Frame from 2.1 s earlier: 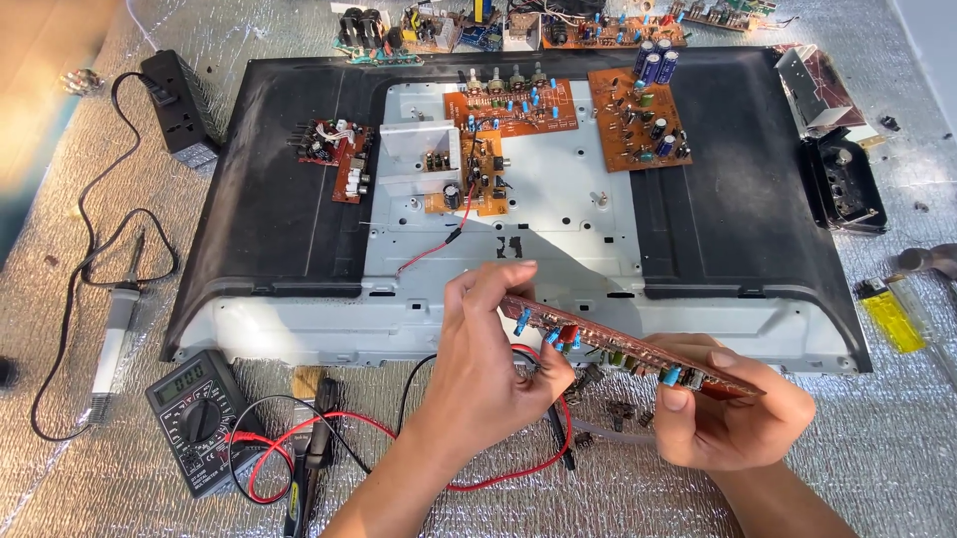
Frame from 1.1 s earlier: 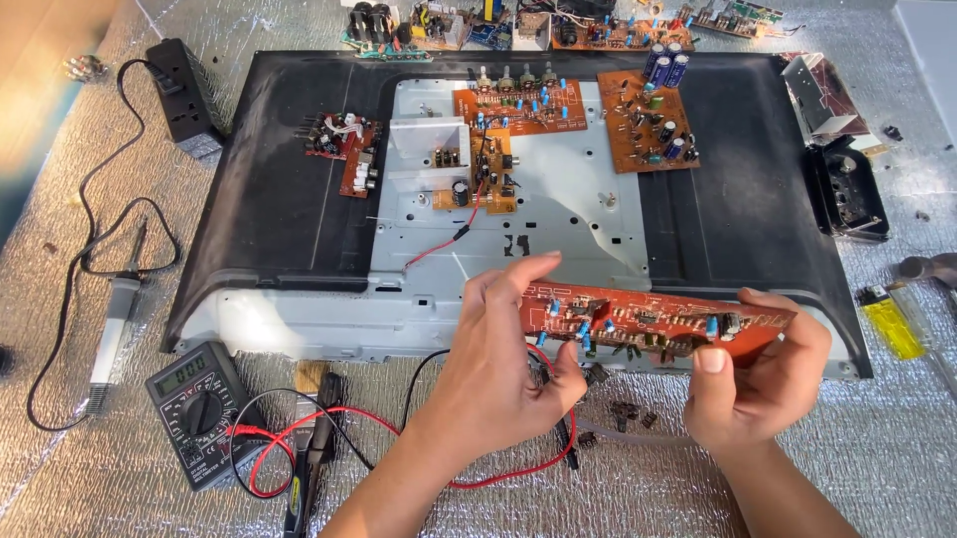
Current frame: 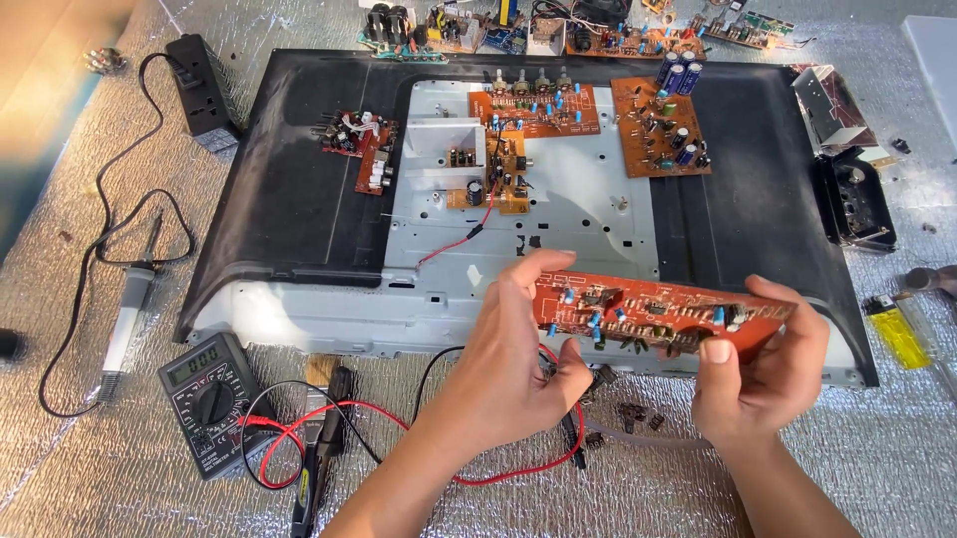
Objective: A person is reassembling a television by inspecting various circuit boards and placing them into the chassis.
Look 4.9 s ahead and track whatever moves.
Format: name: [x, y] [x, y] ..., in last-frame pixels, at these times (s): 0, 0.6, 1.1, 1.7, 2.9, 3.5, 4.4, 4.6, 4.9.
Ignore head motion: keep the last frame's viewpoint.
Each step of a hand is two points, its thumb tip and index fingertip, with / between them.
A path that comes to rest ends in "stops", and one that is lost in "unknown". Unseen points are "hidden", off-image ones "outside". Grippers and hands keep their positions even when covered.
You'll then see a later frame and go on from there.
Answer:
long reddish-brown circuit board: [658, 315] [648, 320] [655, 341] [652, 347] [661, 337] [658, 338] [645, 342] [644, 341] [656, 336]
left hand: [574, 352]/[560, 271] [572, 330]/[545, 248] [567, 350]/[563, 276] [566, 354]/[560, 287] [581, 351]/[569, 281] [577, 351]/[565, 285] [566, 351]/[556, 293] [565, 355]/[553, 292] [578, 352]/[564, 287]
right hand: [718, 340]/[761, 289] [705, 364]/[762, 326] [708, 382]/[763, 359] [700, 387]/[758, 367] [710, 376]/[766, 346] [704, 374]/[763, 344] [690, 381]/[744, 357] [685, 380]/[743, 358] [705, 365]/[762, 330]

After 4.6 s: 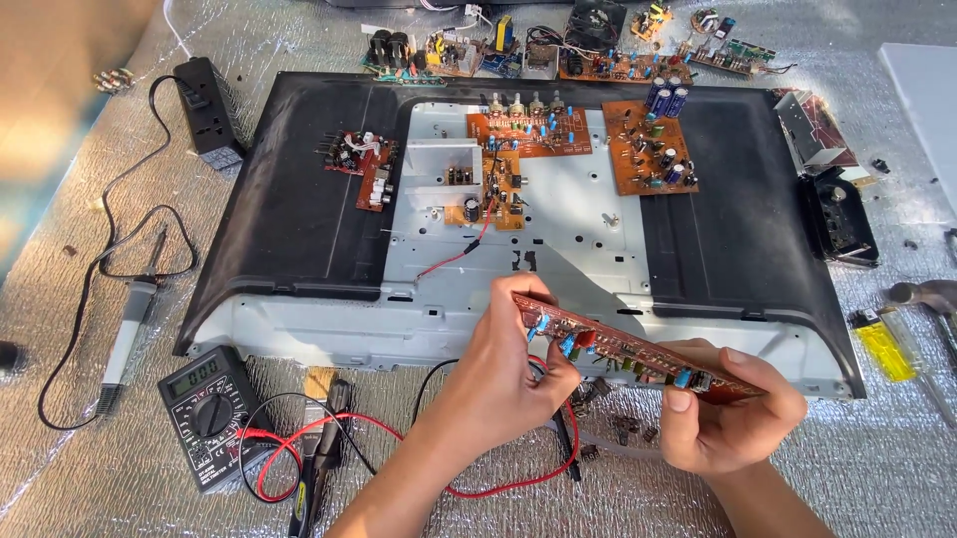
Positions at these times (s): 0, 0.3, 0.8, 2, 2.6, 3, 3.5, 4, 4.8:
long reddish-brown circuit board: [636, 350] [647, 345] [641, 344] [646, 351] [696, 282] [691, 281] [687, 285] [665, 291] [656, 303]
left hand: [560, 364]/[548, 302] [572, 361]/[558, 298] [561, 354]/[553, 303] [564, 357]/[554, 296] [522, 315]/[541, 287] [552, 299]/[559, 298] [535, 314]/[561, 310] [605, 329]/[581, 311] [528, 306]/[582, 312]
right hand: [676, 387]/[730, 365] [695, 374]/[748, 339] [684, 378]/[743, 350] [688, 387]/[746, 356] [758, 324]/[799, 267] [753, 316]/[794, 264] [754, 317]/[796, 264] [735, 316]/[760, 261] [713, 327]/[752, 274]

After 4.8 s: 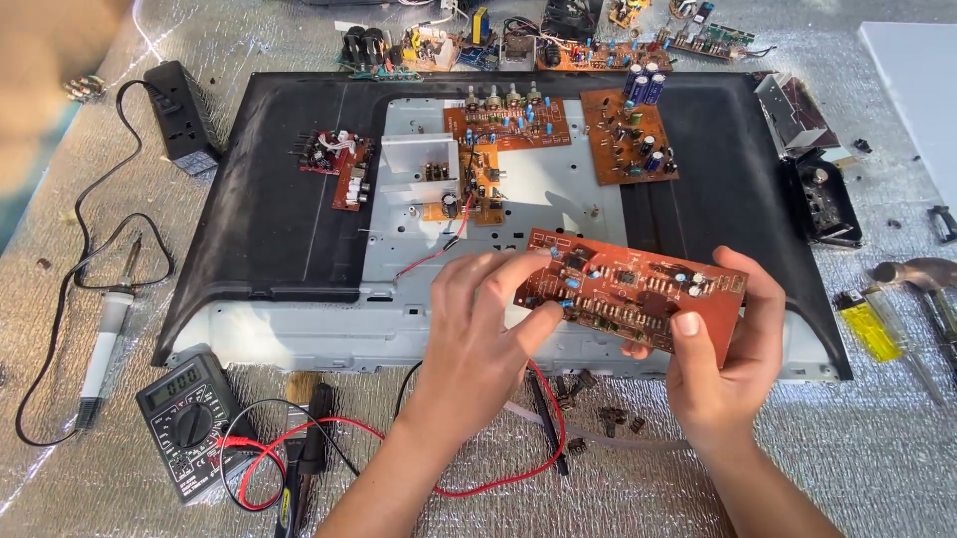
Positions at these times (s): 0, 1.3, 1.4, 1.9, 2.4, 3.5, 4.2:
left hand: [501, 302]/[554, 307] [523, 299]/[547, 307] [521, 300]/[548, 305] [546, 302]/[548, 306] [532, 298]/[554, 308] [550, 310]/[542, 311] [562, 310]/[557, 309]
right hand: [687, 316]/[726, 261] [678, 319]/[717, 266] [681, 321]/[719, 268] [683, 318]/[724, 267] [687, 300]/[717, 254] [690, 325]/[749, 266] [725, 309]/[737, 243]

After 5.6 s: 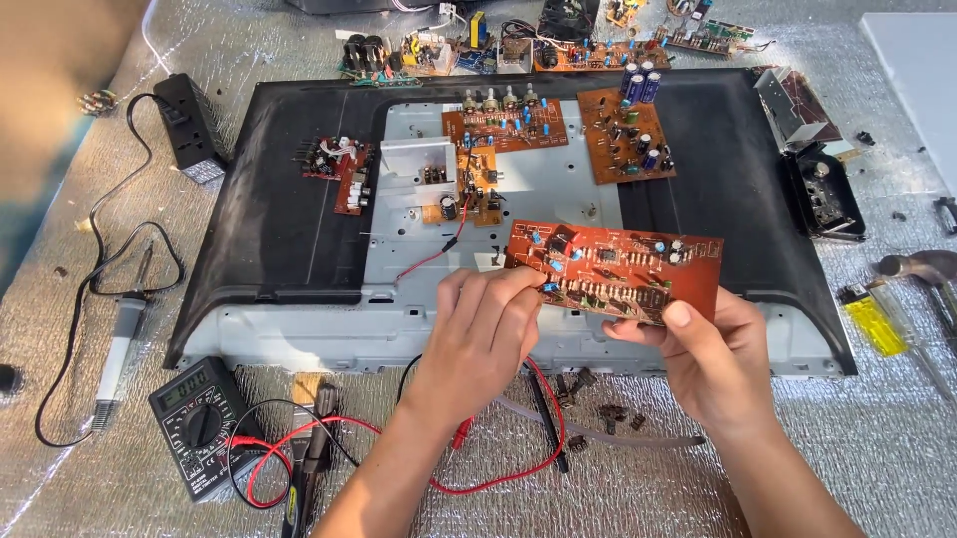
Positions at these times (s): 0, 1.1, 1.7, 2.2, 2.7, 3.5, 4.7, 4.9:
long reddish-brown circuit board: [612, 275] [605, 283] [632, 281] [627, 279] [632, 282] [600, 324] [610, 324] [609, 329]
left hand: [527, 298]/[534, 294] [494, 315]/[500, 304] [287, 242]/[121, 262] [548, 305]/[552, 316] [567, 321]/[530, 324] [512, 305]/[486, 297] [510, 318]/[498, 281] [494, 322]/[496, 287]
right hand: [670, 308]/[646, 286] [687, 307]/[648, 293] [718, 306]/[675, 296] [708, 307]/[668, 291] [709, 314]/[670, 312] [661, 374]/[647, 339] [669, 361]/[657, 351] [673, 363]/[664, 379]

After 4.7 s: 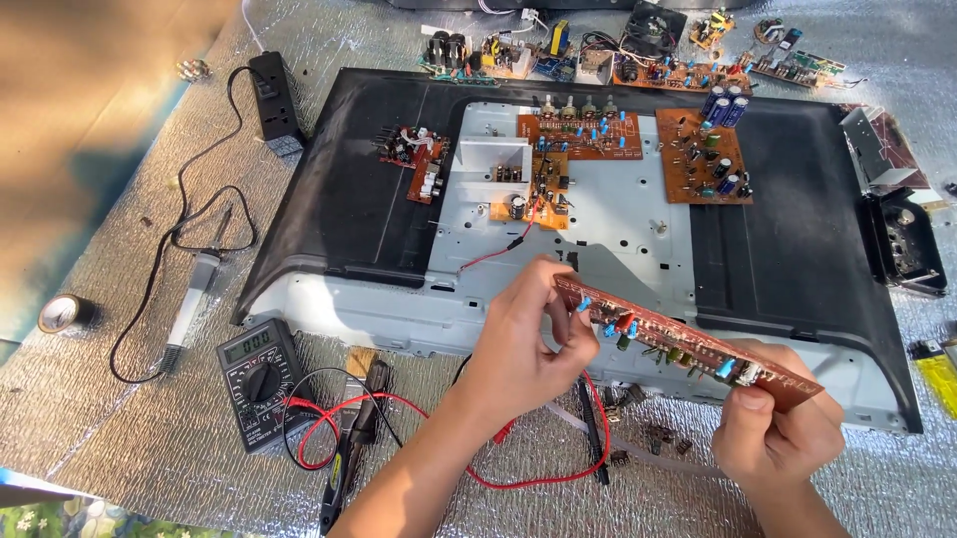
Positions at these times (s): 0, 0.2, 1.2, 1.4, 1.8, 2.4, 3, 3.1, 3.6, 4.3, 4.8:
long reddish-brown circuit board: [685, 341] [685, 345] [687, 339] [690, 339] [689, 341] [694, 335] [739, 306] stops
left hand: [582, 321]/[576, 283] [567, 322]/[576, 288] [583, 323]/[577, 285] [583, 321]/[578, 293] [576, 324]/[577, 294] [554, 317]/[571, 306] [556, 297]/[557, 268] [563, 294]/[556, 267] [520, 270]/[519, 245] [403, 255]/[411, 262] [472, 263]/[483, 255]
right hand: [744, 386]/[725, 375] [748, 389]/[729, 404] [751, 381]/[749, 431] [753, 378]/[755, 435] [749, 380]/[749, 425] [757, 374]/[761, 440] [808, 362]/[774, 373] [807, 362]/[775, 367] [820, 353]/[781, 337] [818, 356]/[776, 350] [812, 354]/[772, 339]

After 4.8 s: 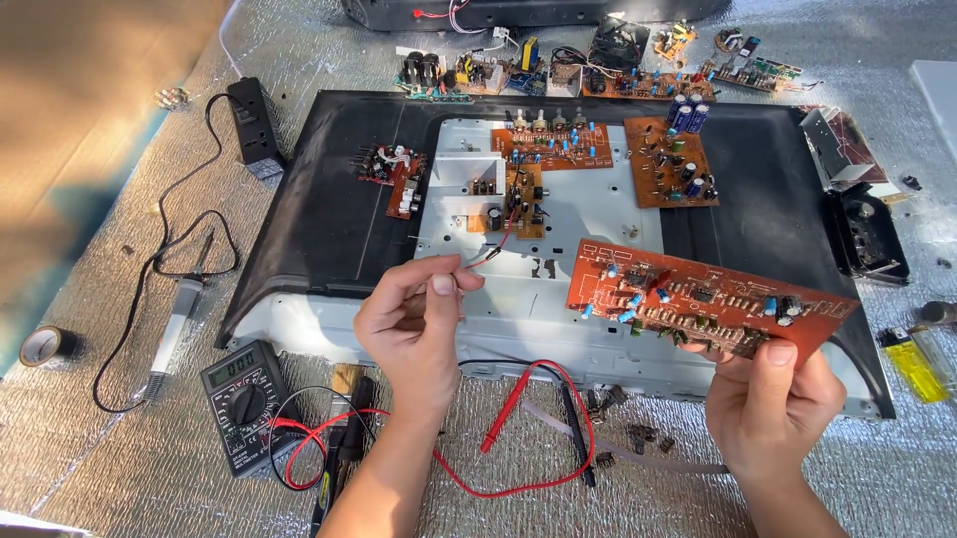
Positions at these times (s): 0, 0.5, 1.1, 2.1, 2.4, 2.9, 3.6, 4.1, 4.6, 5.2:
long reddish-brown circuit board: [706, 302] [691, 309] [686, 309] [650, 333] [643, 338] [642, 338] [642, 332] [634, 337] [637, 337] [645, 328]
left hand: [444, 273]/[455, 266] [468, 279]/[465, 276] [429, 279]/[439, 307] [555, 302]/[545, 280] [546, 298]/[545, 296] [542, 310]/[526, 303] [539, 309]/[549, 292] [537, 310]/[544, 297] [534, 303]/[542, 303] [521, 290]/[523, 292]
right hand: [773, 346]/[738, 333] [761, 349]/[732, 360] [756, 350]/[728, 355] [720, 376]/[700, 366] [716, 374]/[690, 371] [707, 363]/[713, 402] [715, 352]/[709, 383] [697, 353]/[695, 387] [696, 357]/[687, 370] [721, 349]/[718, 392]

